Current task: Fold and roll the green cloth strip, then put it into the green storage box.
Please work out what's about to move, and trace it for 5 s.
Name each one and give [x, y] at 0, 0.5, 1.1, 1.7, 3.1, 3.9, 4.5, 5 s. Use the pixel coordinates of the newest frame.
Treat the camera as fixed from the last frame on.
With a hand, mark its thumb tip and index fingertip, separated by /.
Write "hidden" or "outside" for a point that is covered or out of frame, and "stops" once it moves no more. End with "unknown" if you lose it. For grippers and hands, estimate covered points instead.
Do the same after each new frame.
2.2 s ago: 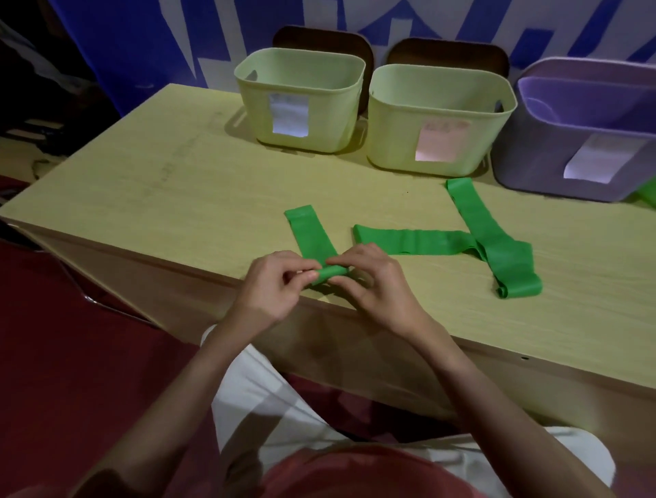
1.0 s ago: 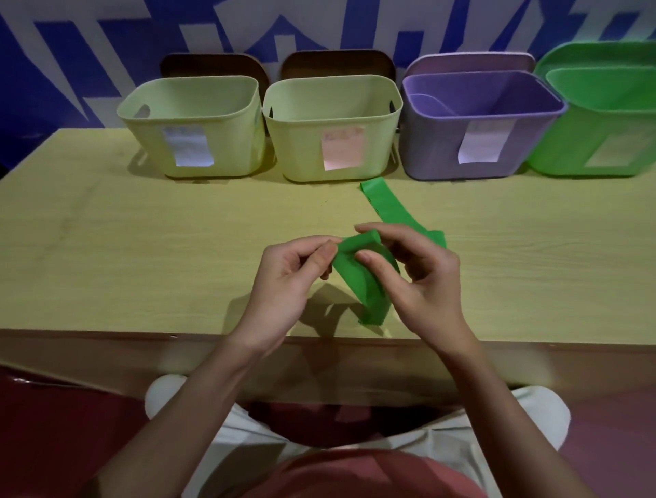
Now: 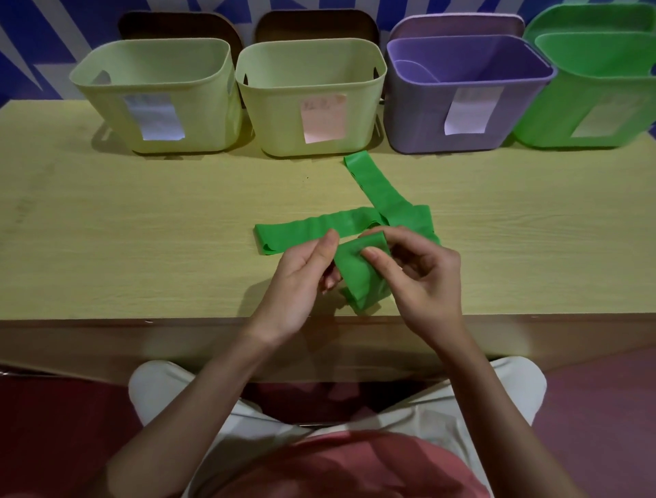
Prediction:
green cloth strip: [362, 267] [356, 270] [363, 280] [364, 277] [361, 261] [357, 258] [354, 254] [351, 249]
left hand: [335, 233]/[343, 268] [335, 241]/[353, 253] [347, 256]/[340, 279] [341, 235]/[342, 279] [337, 231]/[329, 266] [332, 230]/[335, 257] [340, 246]/[339, 246] [323, 225]/[339, 247]
right hand: [363, 249]/[363, 231] [360, 261]/[363, 224] [368, 261]/[362, 246] [370, 255]/[365, 250] [361, 248]/[358, 220] [356, 244]/[355, 222] [355, 240]/[350, 233] [347, 242]/[345, 214]

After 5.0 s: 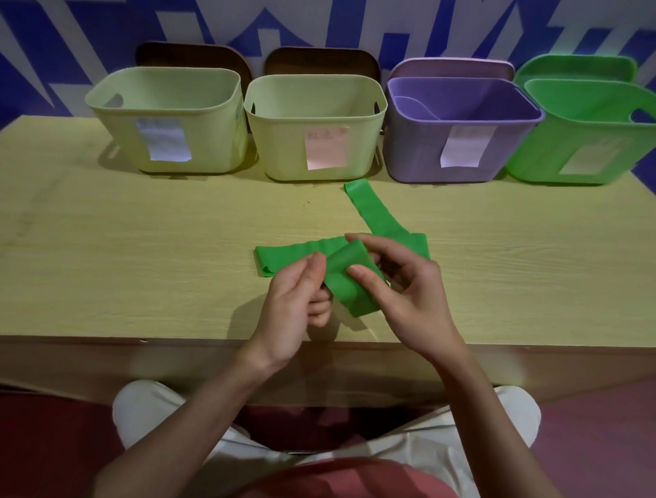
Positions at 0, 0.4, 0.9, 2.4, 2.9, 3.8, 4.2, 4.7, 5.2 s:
green cloth strip: [351, 275] [364, 282] [358, 273] [366, 282] [367, 270] [390, 269] [428, 272] [460, 286] [524, 190]
left hand: [324, 252]/[339, 273] [343, 259]/[349, 283] [330, 254]/[330, 284] [353, 273]/[350, 298] [349, 259]/[360, 279] [377, 274]/[376, 294] [413, 255]/[411, 280] [466, 290]/[462, 295] [531, 192]/[525, 193]
right hand: [347, 269]/[346, 241] [361, 267]/[361, 252] [358, 261]/[356, 237] [367, 266]/[364, 258] [374, 265]/[370, 242] [398, 274]/[395, 240] [440, 276]/[431, 256] [469, 289]/[461, 266] [547, 185]/[537, 163]

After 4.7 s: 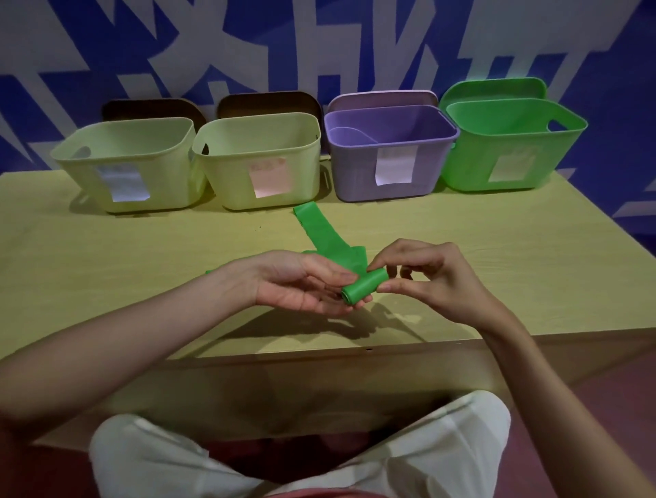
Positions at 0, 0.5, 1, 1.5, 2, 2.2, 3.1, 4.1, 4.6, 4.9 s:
green cloth strip: [365, 285] [430, 198] [502, 103] [507, 154] [508, 164] [508, 165] hidden hidden hidden hidden
green cloth strip: [333, 246] [333, 246] [333, 246] [333, 246] [333, 246] [333, 246] [333, 246] [332, 244] [338, 215] [352, 233]
left hand: [356, 286]/[371, 295] [432, 199]/[436, 201] [499, 109]/[497, 106] [501, 152]/[504, 150] [506, 157]/[502, 153] [506, 161]/[499, 157] [444, 77]/[436, 70] [304, 254]/[308, 238] [320, 231]/[331, 223] [298, 226]/[300, 225]
right hand: [376, 288]/[368, 268] [444, 192]/[436, 174] [542, 119]/[543, 115] [549, 120]/[555, 118] [549, 120]/[551, 120] [548, 121]/[551, 121] [476, 138]/[488, 121] [345, 268]/[354, 251] [380, 199]/[372, 204] [430, 230]/[419, 238]

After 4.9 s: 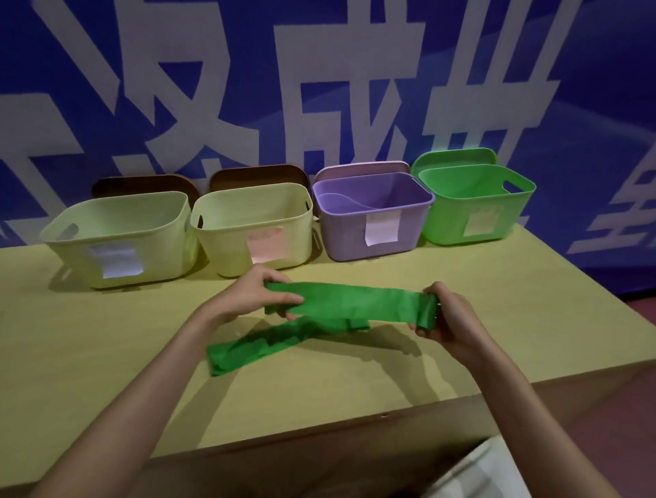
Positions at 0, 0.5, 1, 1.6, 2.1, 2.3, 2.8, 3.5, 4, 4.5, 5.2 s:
green cloth strip: [354, 302] [371, 307] [405, 304] [413, 314] [415, 323] [412, 316] [413, 326] [415, 328] [415, 326] [416, 327] [413, 323]
left hand: [302, 299]/[302, 297] [325, 269]/[329, 266] [385, 258]/[383, 250] [417, 313]/[415, 292] [420, 320]/[414, 299] [428, 340]/[427, 334] [429, 394]/[430, 386] [413, 403]/[419, 397] [417, 420]/[416, 385] [418, 419]/[415, 382] [426, 386]/[423, 380]
right hand: [424, 292]/[415, 301] [417, 326]/[420, 333] [426, 335]/[434, 326] [438, 377]/[430, 361] [444, 388]/[435, 380] [450, 387]/[434, 376] [449, 389]/[447, 385] [453, 399]/[447, 389] [445, 392]/[441, 380] [445, 384]/[444, 383] [445, 384]/[431, 371]

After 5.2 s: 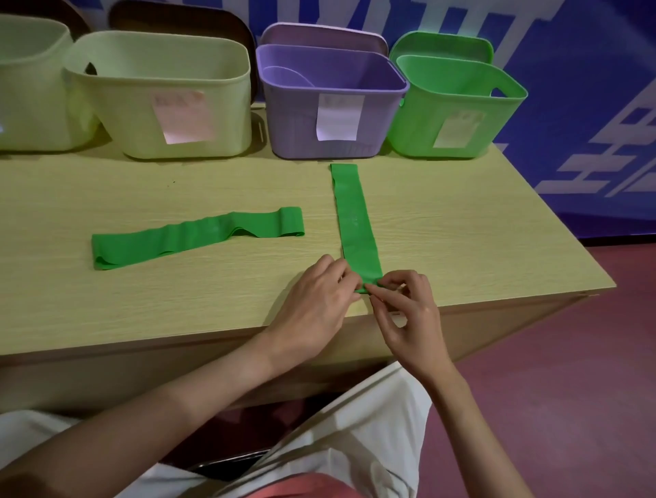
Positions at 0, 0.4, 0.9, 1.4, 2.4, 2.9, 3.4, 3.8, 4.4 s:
green cloth strip: [355, 228] [353, 236] [336, 249] [317, 257] [288, 255] [280, 246] [290, 245] [285, 244] [283, 248]
left hand: [356, 295]/[353, 288] [342, 286]/[344, 287] [326, 305]/[328, 297] [280, 288]/[291, 285] [254, 249]/[272, 262] [254, 241]/[260, 223] [269, 242]/[287, 237] [265, 238]/[275, 248] [258, 234]/[267, 250]
right hand: [376, 294]/[365, 281] [357, 299]/[352, 285] [346, 305]/[345, 301] [308, 299]/[305, 282] [275, 259]/[280, 257] [272, 247]/[278, 226] [284, 241]/[289, 230] [285, 246]/[286, 233] [282, 243]/[294, 248]

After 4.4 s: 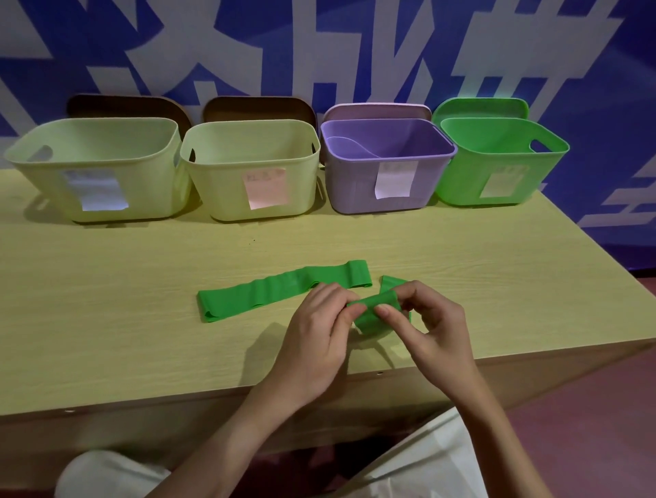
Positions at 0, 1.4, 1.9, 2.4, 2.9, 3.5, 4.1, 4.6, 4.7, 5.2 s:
green cloth strip: [377, 309] [372, 319] [363, 316] [374, 322] [368, 311] [368, 313] [372, 318] [367, 316] [365, 317] [378, 313]
left hand: [358, 298]/[360, 309] [354, 295]/[354, 320] [342, 289]/[349, 310] [357, 300]/[360, 307] [349, 302]/[356, 307] [349, 297]/[353, 312] [346, 292]/[350, 326] [344, 295]/[352, 319] [347, 292]/[343, 322] [362, 303]/[358, 324]
right hand: [379, 306]/[384, 308] [378, 298]/[372, 299] [369, 304]/[366, 296] [376, 299]/[370, 299] [368, 303]/[367, 279] [372, 297]/[367, 295] [381, 296]/[367, 287] [373, 300]/[366, 268] [372, 300]/[361, 277] [381, 294]/[373, 288]

